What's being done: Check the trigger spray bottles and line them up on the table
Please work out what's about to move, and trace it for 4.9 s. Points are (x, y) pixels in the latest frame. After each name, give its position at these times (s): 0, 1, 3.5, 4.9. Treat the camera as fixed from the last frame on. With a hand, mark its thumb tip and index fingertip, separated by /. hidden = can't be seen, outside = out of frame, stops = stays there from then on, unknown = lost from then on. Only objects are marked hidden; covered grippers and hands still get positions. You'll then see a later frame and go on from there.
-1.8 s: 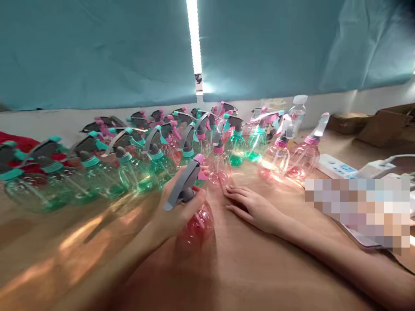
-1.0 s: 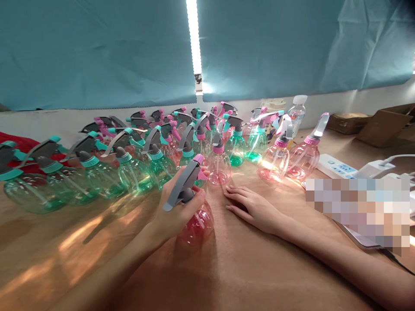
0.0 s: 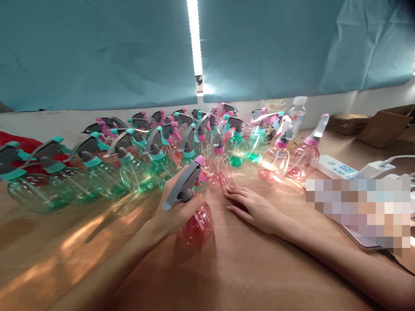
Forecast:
left hand: (199, 195)/(203, 185) (204, 194)/(199, 187) (198, 198)/(204, 188) (204, 192)/(208, 171)

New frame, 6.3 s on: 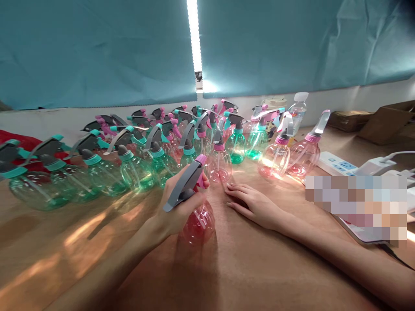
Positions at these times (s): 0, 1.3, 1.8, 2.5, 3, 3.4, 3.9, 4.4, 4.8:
pink spray bottle with grey trigger head: (194, 209) (215, 212) (267, 194) (248, 155) stops
pink spray bottle with grey trigger head: (278, 151) (278, 151) (278, 151) (278, 151) (278, 151) (278, 151) (278, 146) (285, 165) (253, 206)
left hand: (205, 193)/(205, 186) (229, 186)/(230, 172) (291, 191)/(276, 159) (242, 211)/(247, 204) (242, 211)/(248, 201) (242, 209)/(248, 202) (249, 202)/(255, 200) (253, 199)/(257, 197) (257, 204)/(247, 170)
right hand: (230, 205)/(223, 193) (234, 245)/(227, 199) (257, 213)/(256, 190) (242, 163)/(248, 145) (240, 161)/(244, 141) (283, 158)/(280, 158) (266, 147)/(277, 142) (274, 170)/(283, 159) (242, 226)/(245, 199)

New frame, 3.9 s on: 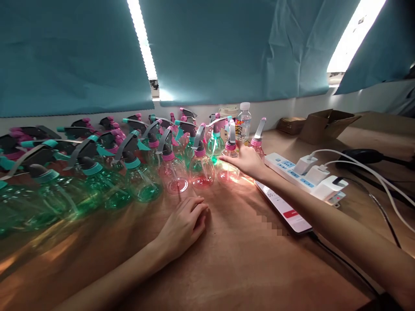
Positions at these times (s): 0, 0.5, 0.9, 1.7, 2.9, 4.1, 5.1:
pink spray bottle with grey trigger head: (230, 155) (233, 173) (188, 226) (125, 237) hidden (127, 229) (127, 228)
left hand: (204, 215)/(210, 212) (204, 213)/(209, 209) (189, 223)/(185, 185) (143, 208)/(146, 198) unknown
right hand: (219, 157)/(231, 151) (222, 179)/(234, 167) (176, 251)/(190, 216) (172, 239)/(173, 216) (179, 231)/(174, 215) stops

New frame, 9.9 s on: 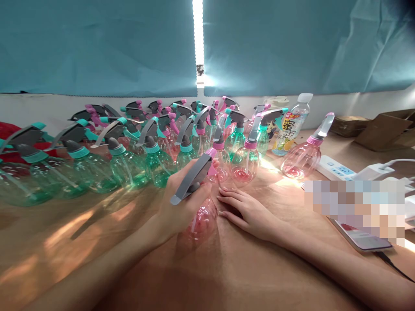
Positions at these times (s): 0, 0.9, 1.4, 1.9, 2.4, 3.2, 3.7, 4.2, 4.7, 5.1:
pink spray bottle with grey trigger head: (199, 203) (199, 203) (199, 203) (198, 203) (198, 204) (199, 203) (199, 203) (199, 205) (207, 203) (213, 202)
right hand: (223, 214)/(215, 200) (223, 214)/(215, 200) (223, 215)/(215, 199) (223, 213)/(215, 200) (222, 214)/(216, 199) (222, 215)/(215, 199) (222, 214)/(216, 199) (222, 215)/(215, 199) (221, 214)/(215, 198) (225, 236)/(217, 194)

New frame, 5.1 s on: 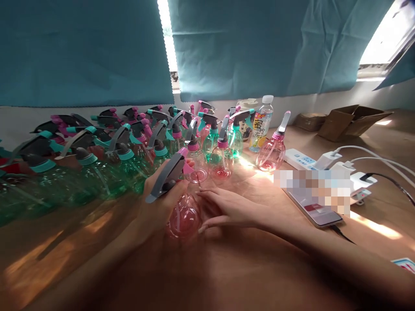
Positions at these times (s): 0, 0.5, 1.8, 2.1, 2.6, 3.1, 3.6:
pink spray bottle with grey trigger head: (180, 201) (243, 193) (251, 146) (250, 146) (255, 143) stops
pink spray bottle with grey trigger head: (273, 148) (273, 148) (273, 148) (273, 148) (275, 147) (279, 145) (250, 186)
left hand: (185, 181)/(187, 177) (248, 165)/(246, 163) (241, 208)/(248, 195) (240, 211)/(247, 199) (243, 204)/(248, 195) (248, 193)/(248, 188) (268, 176)/(250, 145)
right hand: (201, 233)/(196, 195) (237, 226)/(235, 180) (241, 159)/(251, 131) (241, 158)/(251, 129) (271, 147)/(280, 140) (270, 143)/(275, 149) (241, 193)/(245, 179)

